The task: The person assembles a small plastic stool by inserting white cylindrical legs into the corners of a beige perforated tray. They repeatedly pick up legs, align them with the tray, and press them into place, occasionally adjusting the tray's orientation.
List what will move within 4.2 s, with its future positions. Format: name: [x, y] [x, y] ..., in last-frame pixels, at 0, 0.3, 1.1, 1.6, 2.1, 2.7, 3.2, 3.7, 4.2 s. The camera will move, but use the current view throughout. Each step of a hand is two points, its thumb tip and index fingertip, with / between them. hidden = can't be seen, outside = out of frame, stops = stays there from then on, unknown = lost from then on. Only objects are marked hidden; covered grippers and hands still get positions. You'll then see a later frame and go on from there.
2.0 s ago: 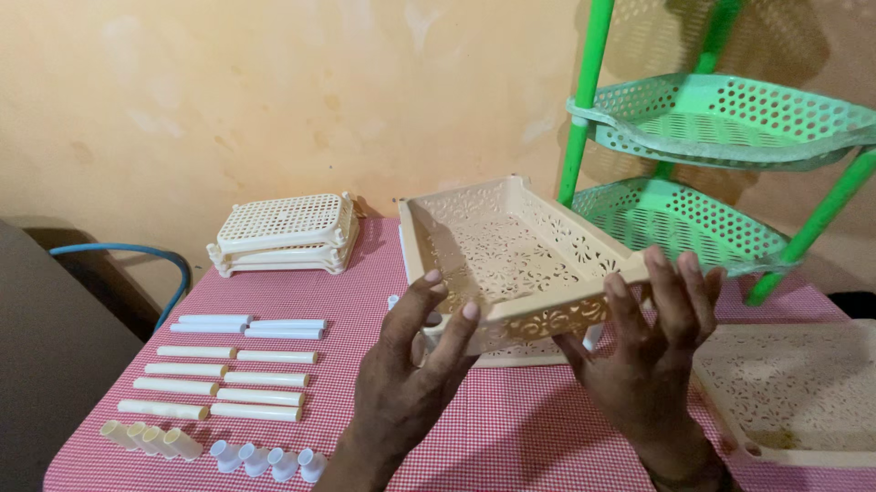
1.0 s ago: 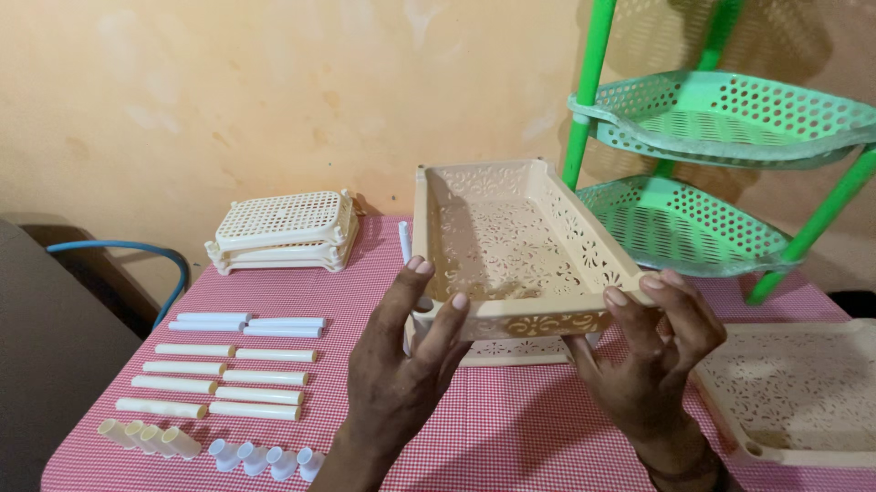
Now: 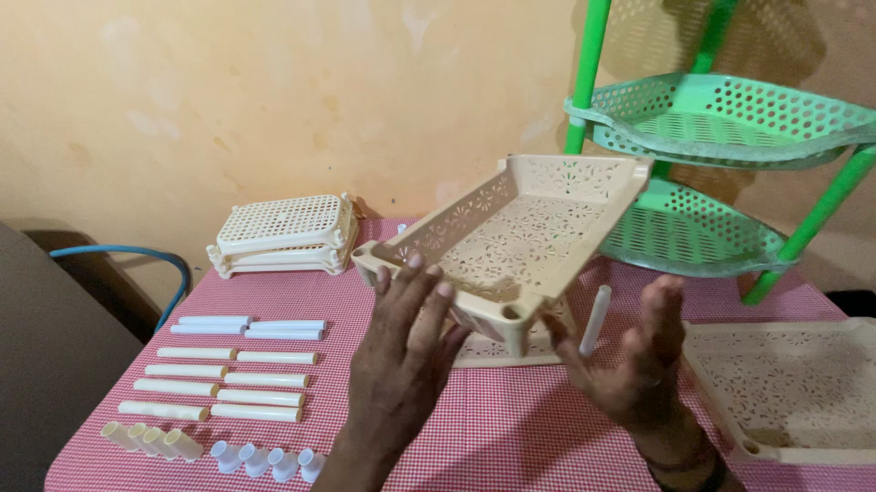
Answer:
left hand: [475, 327]/[448, 285] [419, 318]/[370, 264] [432, 312]/[358, 277] [431, 306]/[393, 286] [433, 308]/[396, 279] [454, 318]/[411, 287] [473, 327]/[497, 294] [462, 316]/[483, 290] [458, 294]/[445, 231]
right hand: [549, 330]/[634, 326] [583, 289]/[714, 235] [585, 285]/[650, 259] [578, 301]/[644, 276] [565, 312]/[619, 278] [553, 310]/[591, 300] [538, 317]/[564, 295] [542, 319]/[565, 301] [567, 315]/[676, 313]

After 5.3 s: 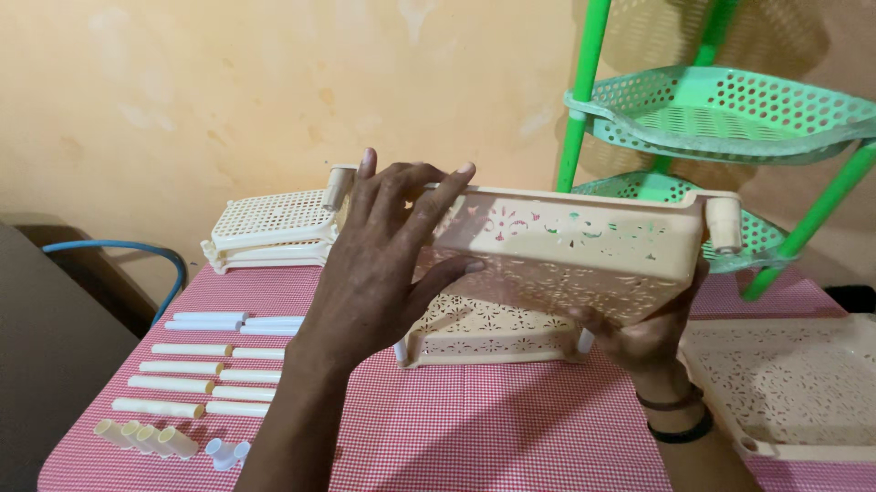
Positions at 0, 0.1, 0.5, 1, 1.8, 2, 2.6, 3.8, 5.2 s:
beige perforated plastic tray: [537, 249] [536, 243] [539, 199] [518, 192] [507, 199] [508, 204] [504, 211] stops
left hand: [477, 271]/[464, 173] [482, 264]/[462, 172] [475, 297]/[379, 202] [466, 294]/[364, 202] [462, 293]/[364, 224] [471, 300]/[376, 243] [483, 310]/[412, 253] [483, 311]/[453, 264] [484, 314]/[456, 266]
right hand: [575, 312]/[680, 240] [581, 311]/[677, 236] [629, 264]/[679, 192] [560, 295]/[690, 204] [549, 302]/[609, 228] [558, 301]/[616, 227] [564, 304]/[578, 254] [561, 306]/[574, 257] [561, 308]/[573, 260]

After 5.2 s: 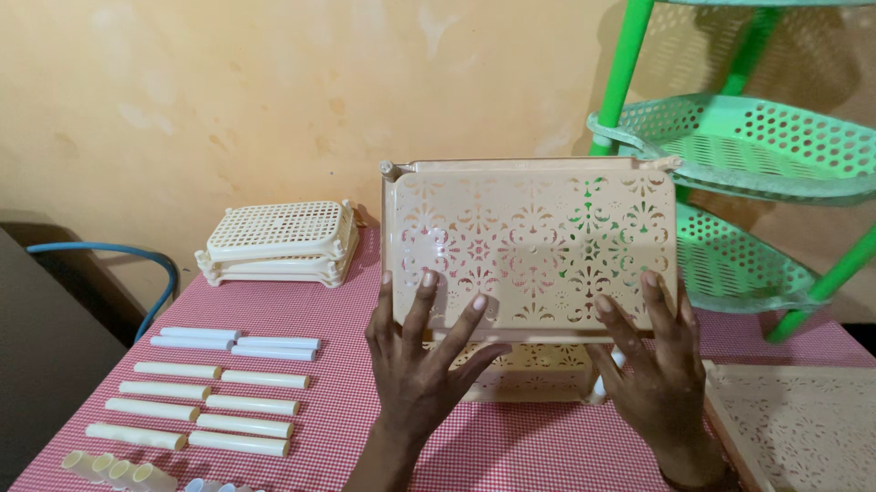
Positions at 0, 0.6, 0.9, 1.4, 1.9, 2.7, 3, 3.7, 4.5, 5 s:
beige perforated plastic tray: [531, 251] [524, 254] [527, 258] [532, 255] [557, 254] [560, 290] [548, 284] [534, 271] [529, 268] [525, 268]
left hand: [504, 354]/[478, 304] [494, 349]/[475, 298] [492, 352]/[474, 297] [503, 355]/[479, 301] [512, 360]/[504, 336] [469, 329]/[401, 312] [470, 334]/[393, 318] [476, 335]/[373, 305] [473, 334]/[407, 297] [475, 334]/[368, 299]
right hand: [582, 348]/[602, 303] [588, 353]/[624, 303] [592, 351]/[644, 297] [620, 355]/[714, 283] [649, 311]/[699, 255] [608, 331]/[774, 315] [610, 338]/[756, 292] [596, 343]/[709, 322] [590, 344]/[678, 318] [591, 342]/[693, 318]

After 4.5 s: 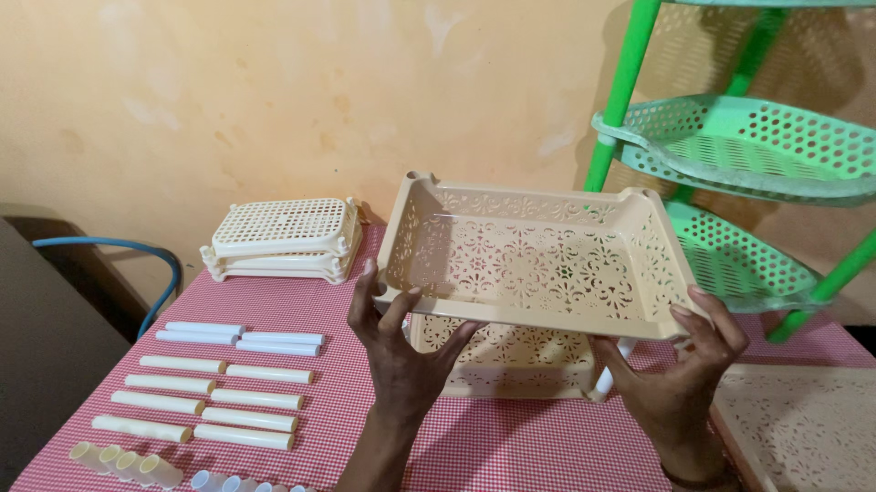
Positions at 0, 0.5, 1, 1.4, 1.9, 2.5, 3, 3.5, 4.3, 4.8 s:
beige perforated plastic tray: [534, 262] [530, 262] [527, 271] [569, 289] [629, 314] [850, 415] outside outside [860, 438] [853, 444]
left hand: [477, 329]/[412, 291] [479, 329]/[374, 292] [461, 314]/[425, 280] [489, 347]/[411, 281] [523, 409]/[445, 311] outside/[734, 403] outside/[815, 436] outside/[756, 425] outside/[757, 422] outside/[757, 426]
right hand: [594, 339]/[682, 312] [595, 337]/[697, 312] [613, 339]/[726, 292] [796, 395]/[822, 291] [838, 359]/[866, 319] outside outside outside outside outside

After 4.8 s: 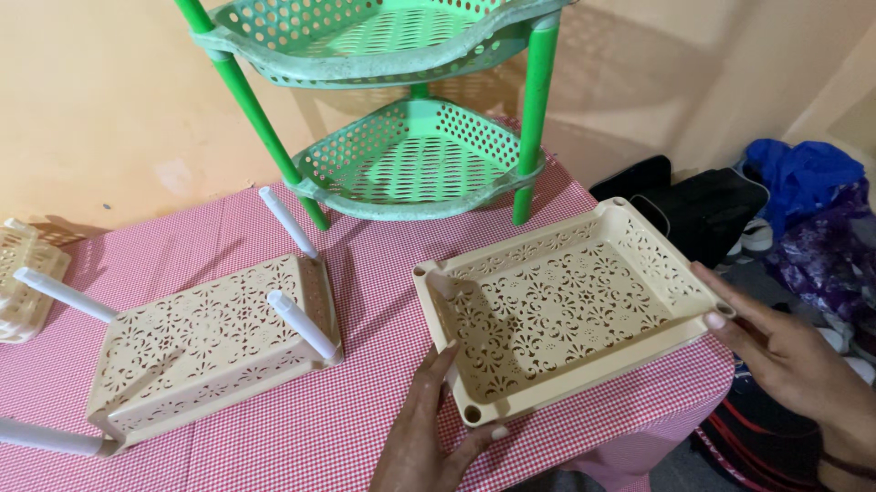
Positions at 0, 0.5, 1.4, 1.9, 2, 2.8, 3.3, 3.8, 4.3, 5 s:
left hand: [502, 430]/[456, 339] [509, 441]/[442, 328] [324, 453]/[242, 354] [232, 453]/[164, 371] [251, 426]/[207, 348] [324, 357]/[318, 317] [323, 352]/[324, 319] [335, 353]/[332, 318] [338, 358]/[329, 324] [336, 356]/[326, 322]
right hand: [704, 322]/[696, 272] [720, 314]/[713, 265] [414, 406]/[418, 314] [260, 406]/[259, 320] [249, 383]/[268, 295] [295, 272]/[303, 312] [298, 272]/[309, 312] [301, 267]/[313, 312] [294, 274]/[317, 314] [284, 276]/[311, 318]

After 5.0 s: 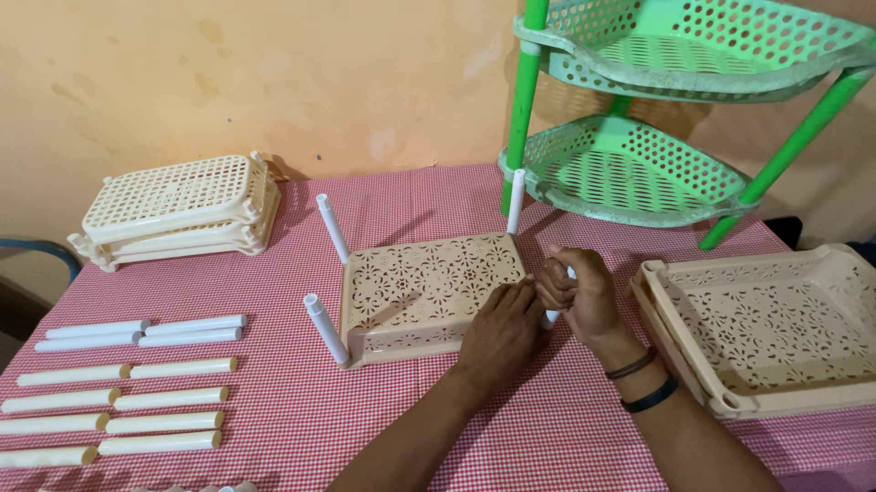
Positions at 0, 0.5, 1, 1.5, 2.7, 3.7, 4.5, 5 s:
white cylindrical plastic leg: [560, 295] [576, 280] [484, 276] [460, 286] [459, 284] [444, 284] [448, 284] [485, 290]
left hand: [550, 330]/[541, 296] [558, 319]/[540, 294] [437, 295]/[437, 256] [417, 300]/[404, 275] [408, 299]/[397, 282] [416, 297]/[411, 272] [469, 341]/[456, 298] [474, 359]/[493, 331]
right hand: [561, 243]/[577, 287] [624, 228]/[597, 276] [527, 278]/[517, 260] [501, 305]/[496, 281] [515, 292]/[511, 270] [487, 323]/[493, 310] [485, 316]/[483, 295] [511, 288]/[504, 257]

